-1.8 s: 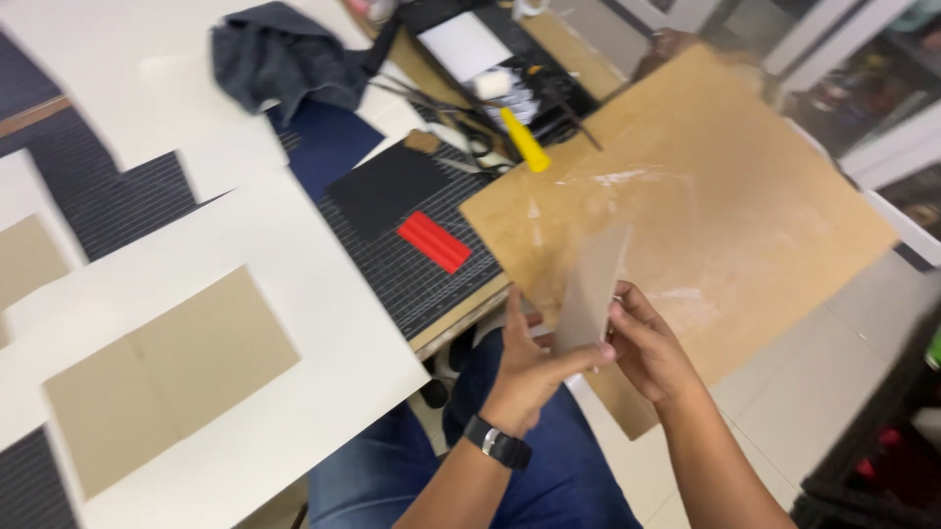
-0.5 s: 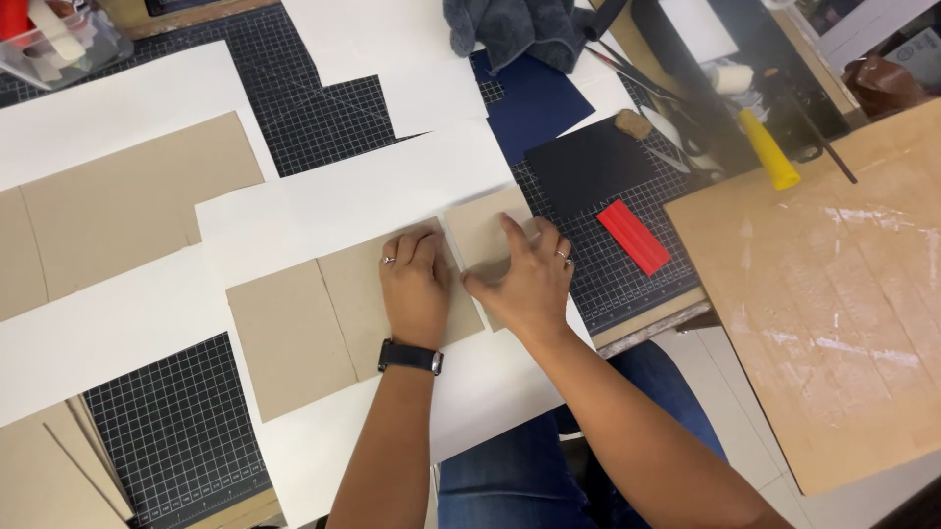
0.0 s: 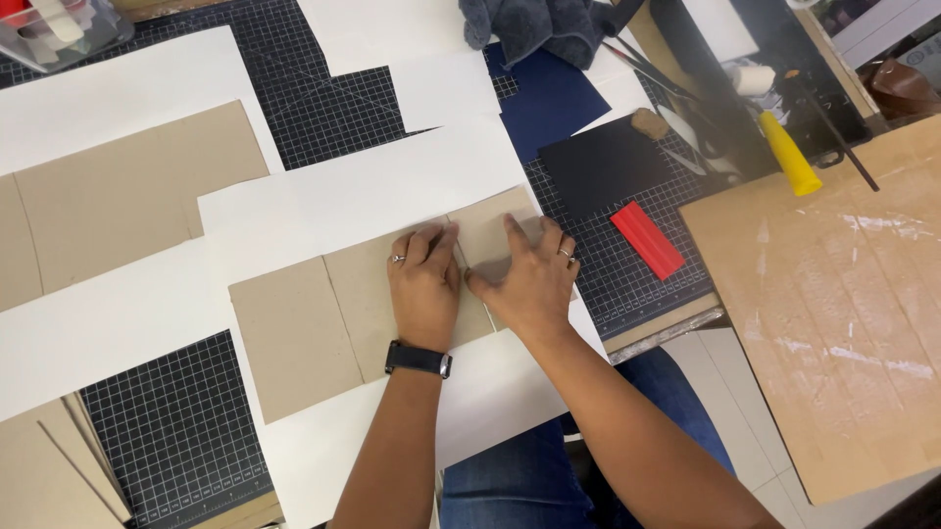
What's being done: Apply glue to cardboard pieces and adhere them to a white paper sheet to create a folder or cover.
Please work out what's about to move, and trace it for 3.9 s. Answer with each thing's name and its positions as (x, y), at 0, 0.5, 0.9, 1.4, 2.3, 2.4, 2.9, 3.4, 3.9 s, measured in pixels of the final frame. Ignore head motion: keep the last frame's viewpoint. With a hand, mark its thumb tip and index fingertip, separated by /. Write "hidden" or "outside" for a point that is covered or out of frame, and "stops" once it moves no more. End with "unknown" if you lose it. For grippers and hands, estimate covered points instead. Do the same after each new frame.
left hand: (445, 249)/(456, 228) (447, 252)/(455, 227) (447, 252)/(455, 227) (445, 252)/(454, 227) (460, 253)/(450, 221) (460, 253)/(451, 226) (482, 271)/(459, 236) stops
right hand: (466, 277)/(512, 222) (467, 276)/(511, 222) (466, 276)/(512, 222) (461, 279)/(509, 221) (475, 286)/(504, 223) (477, 286)/(502, 221) (540, 239)/(544, 182) (548, 255)/(551, 205) (535, 276)/(531, 210)

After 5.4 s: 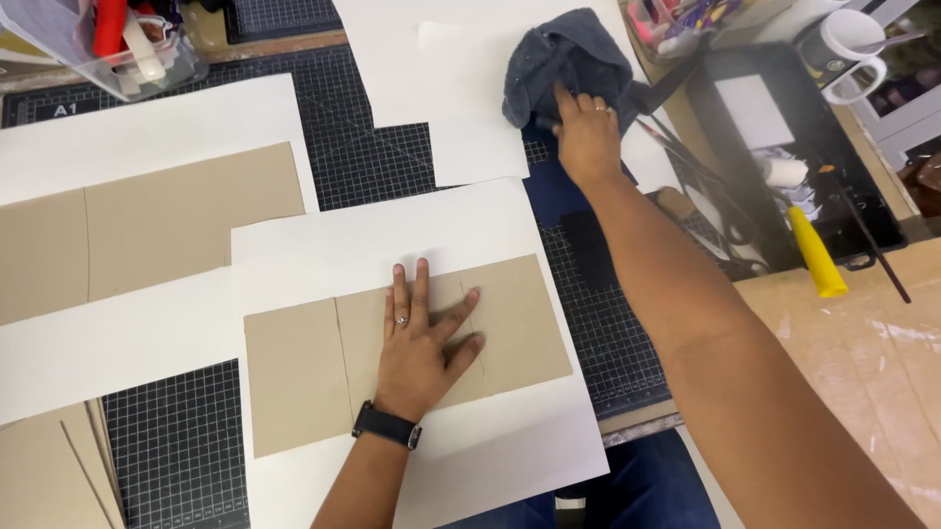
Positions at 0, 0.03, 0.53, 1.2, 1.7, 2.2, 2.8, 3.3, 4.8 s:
small tan cardboard panel: (518, 325) (518, 325) (518, 325) (518, 325) (518, 325) (518, 325) (518, 325) (536, 374) hidden
white paper sheet with glued cardboard: (407, 353) (407, 353) (407, 353) (407, 353) (407, 353) (407, 353) (407, 353) (419, 396) (412, 306)
dark grey towel: (568, 68) (564, 70) (503, 260) (534, 277) (556, 220) (504, 40) (534, 77) stops
red plastic squeegee: (665, 319) (665, 319) (665, 319) (665, 319) (665, 319) (665, 319) (660, 314) (656, 310) (611, 346)
left hand: (482, 340)/(478, 294) (481, 339)/(478, 294) (470, 336)/(471, 291) (491, 321)/(483, 289) (594, 448)/(611, 420) (295, 359)/(316, 312) (359, 392)/(347, 336) outside/(474, 511) (494, 353)/(473, 297)
right hand: (556, 125)/(556, 98) (561, 118)/(553, 109) (501, 392)/(493, 388) (608, 329)/(599, 319) (625, 224)/(609, 232) (522, 76)/(532, 26) (577, 306)/(578, 269) (660, 323)/(675, 293) (597, 367)/(603, 325)

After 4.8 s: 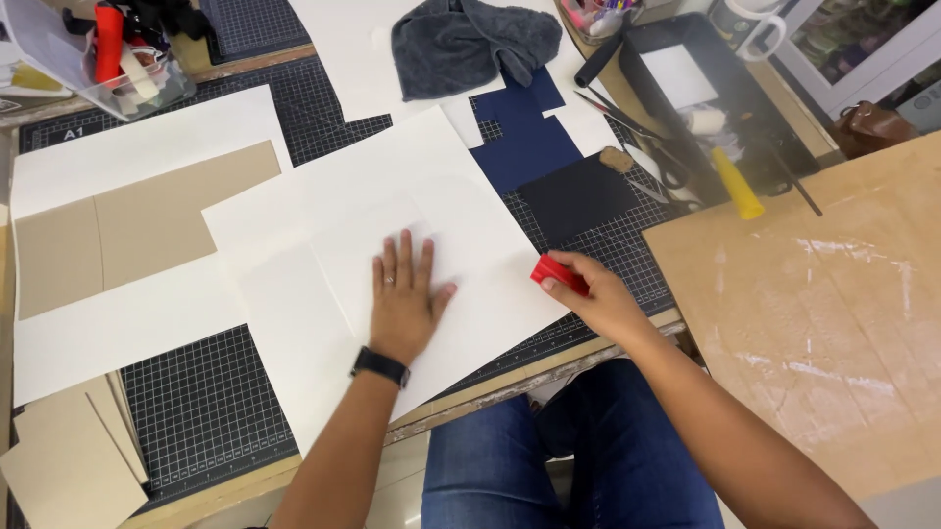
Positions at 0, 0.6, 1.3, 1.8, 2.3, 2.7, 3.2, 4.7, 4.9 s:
white paper sheet with glued cardboard: (385, 267) (384, 274) (385, 285) (396, 306) (395, 310) (386, 306) (388, 305) (390, 317) (387, 308)
red plastic squeegee: (559, 275) (583, 289) (581, 344) (495, 292) (432, 227) (470, 330) (534, 299) (443, 254) (478, 344)
left hand: (457, 292)/(434, 245) (459, 403)/(449, 349) (397, 429)/(422, 404) (411, 290)/(412, 255) (409, 275)/(405, 225) (420, 269)/(410, 224) (429, 267)/(418, 227) (422, 267)/(405, 235) (424, 270)/(408, 236)
right hand: (542, 285)/(547, 254) (574, 275)/(565, 260) (559, 315)/(560, 318) (499, 304)/(485, 279) (446, 231)/(432, 225) (486, 332)/(471, 329) (548, 306)/(533, 298) (457, 257)/(445, 251) (493, 336)/(480, 333)

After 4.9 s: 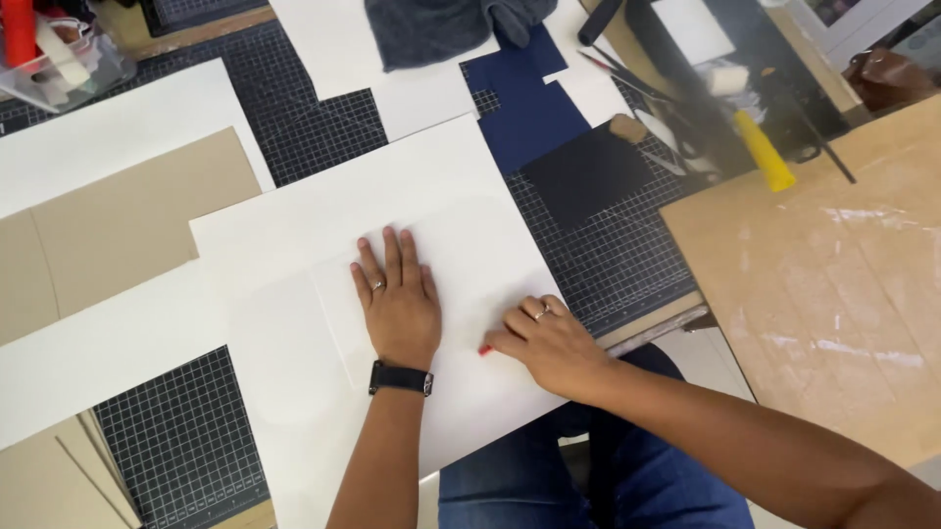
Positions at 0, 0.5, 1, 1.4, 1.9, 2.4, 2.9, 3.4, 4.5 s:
white paper sheet with glued cardboard: (385, 309) (393, 311) (389, 312) (388, 308) (389, 301) (387, 309) (407, 327) (405, 337) (400, 352)
red plastic squeegee: (490, 348) (473, 196) (526, 308) (555, 274) (520, 207) (558, 287) (518, 280) (496, 219) (556, 306)
left hand: (426, 270)/(405, 233) (458, 268)/(435, 231) (458, 270)/(434, 232) (476, 265)/(439, 228) (477, 264)/(439, 226) (475, 265)/(439, 227) (478, 303)/(444, 261) (462, 331)/(422, 284) (400, 350)/(369, 293)
right hand: (506, 341)/(491, 337) (491, 196)/(478, 191) (542, 302)/(529, 299) (552, 282)/(569, 273) (515, 221)/(535, 218) (555, 302)/(573, 297) (538, 284)/(518, 277) (508, 227)/(496, 213) (556, 328)/(548, 274)

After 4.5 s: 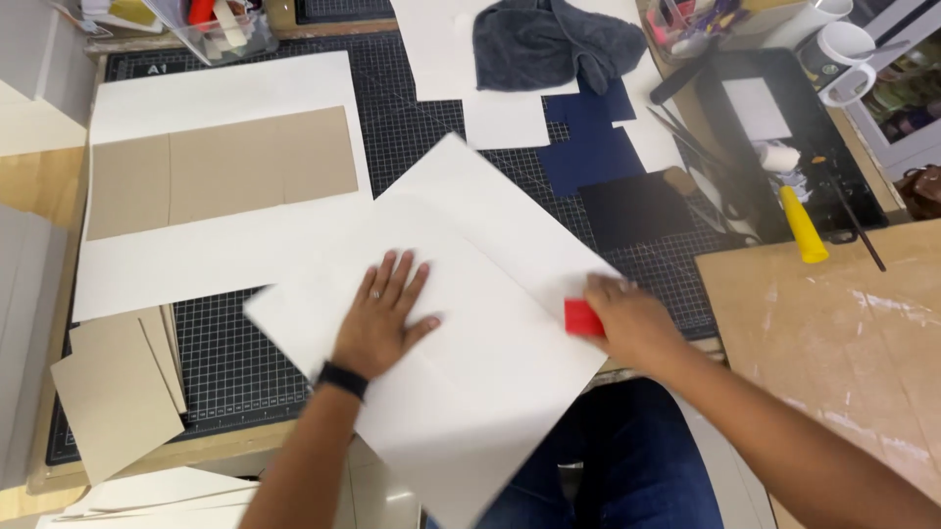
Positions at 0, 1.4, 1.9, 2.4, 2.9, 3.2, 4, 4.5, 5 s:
white paper sheet with glued cardboard: (441, 323) (485, 344) (487, 338) (488, 347) (485, 341) (485, 338) (485, 333) (482, 331) (489, 339)
red plastic squeegee: (587, 317) (492, 217) (481, 234) (457, 264) (434, 193) (533, 326) (558, 309) (525, 180) (531, 297)
left hand: (442, 321)/(427, 266) (502, 328)/(489, 284) (504, 354)/(503, 312) (503, 356)/(501, 319) (502, 349)/(504, 316) (497, 294)/(488, 253) (517, 271)/(497, 232) (520, 271)/(501, 233) (494, 289)/(465, 250)
right hand: (583, 336)/(586, 287) (522, 227)/(491, 208) (512, 251)/(482, 240) (484, 277)/(460, 259) (464, 201)/(438, 182) (552, 321)/(537, 313) (554, 307)/(569, 317) (522, 192)/(538, 194) (545, 295)/(537, 290)

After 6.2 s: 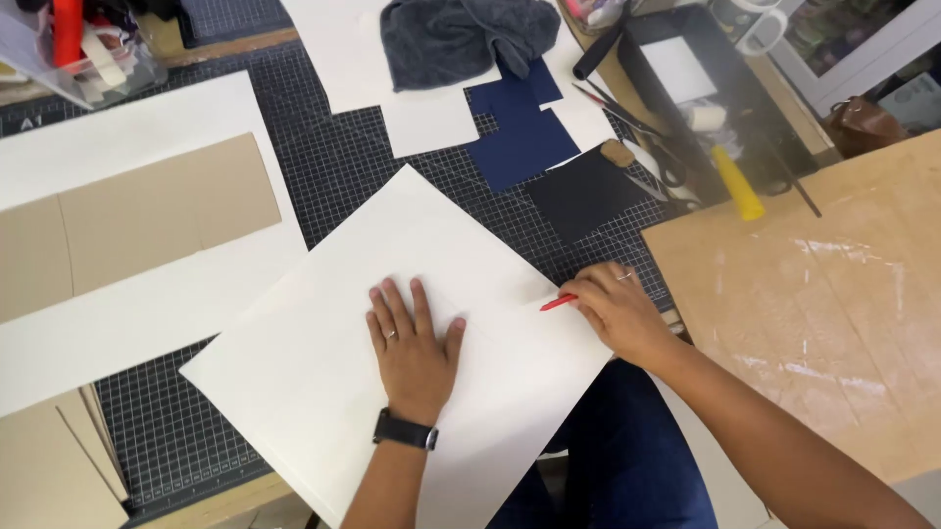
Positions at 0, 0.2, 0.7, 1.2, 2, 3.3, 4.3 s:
white paper sheet with glued cardboard: (404, 360) (399, 329) (403, 329) (396, 323) (390, 321) (404, 328) (405, 335)
red plastic squeegee: (562, 301) (565, 297) (507, 237) (536, 322) (544, 273) (488, 219) (547, 250)
left hand: (464, 320)/(417, 278) (462, 320)/(438, 264) (478, 305)/(452, 261) (475, 288)/(446, 250) (493, 277)/(460, 238) (475, 328)/(442, 282) (472, 334)/(445, 289)
right hand: (573, 303)/(562, 291) (579, 296)/(567, 284) (523, 243)/(515, 235) (550, 323)/(540, 316) (538, 272)/(558, 278) (496, 229)/(491, 215) (525, 242)/(533, 229)

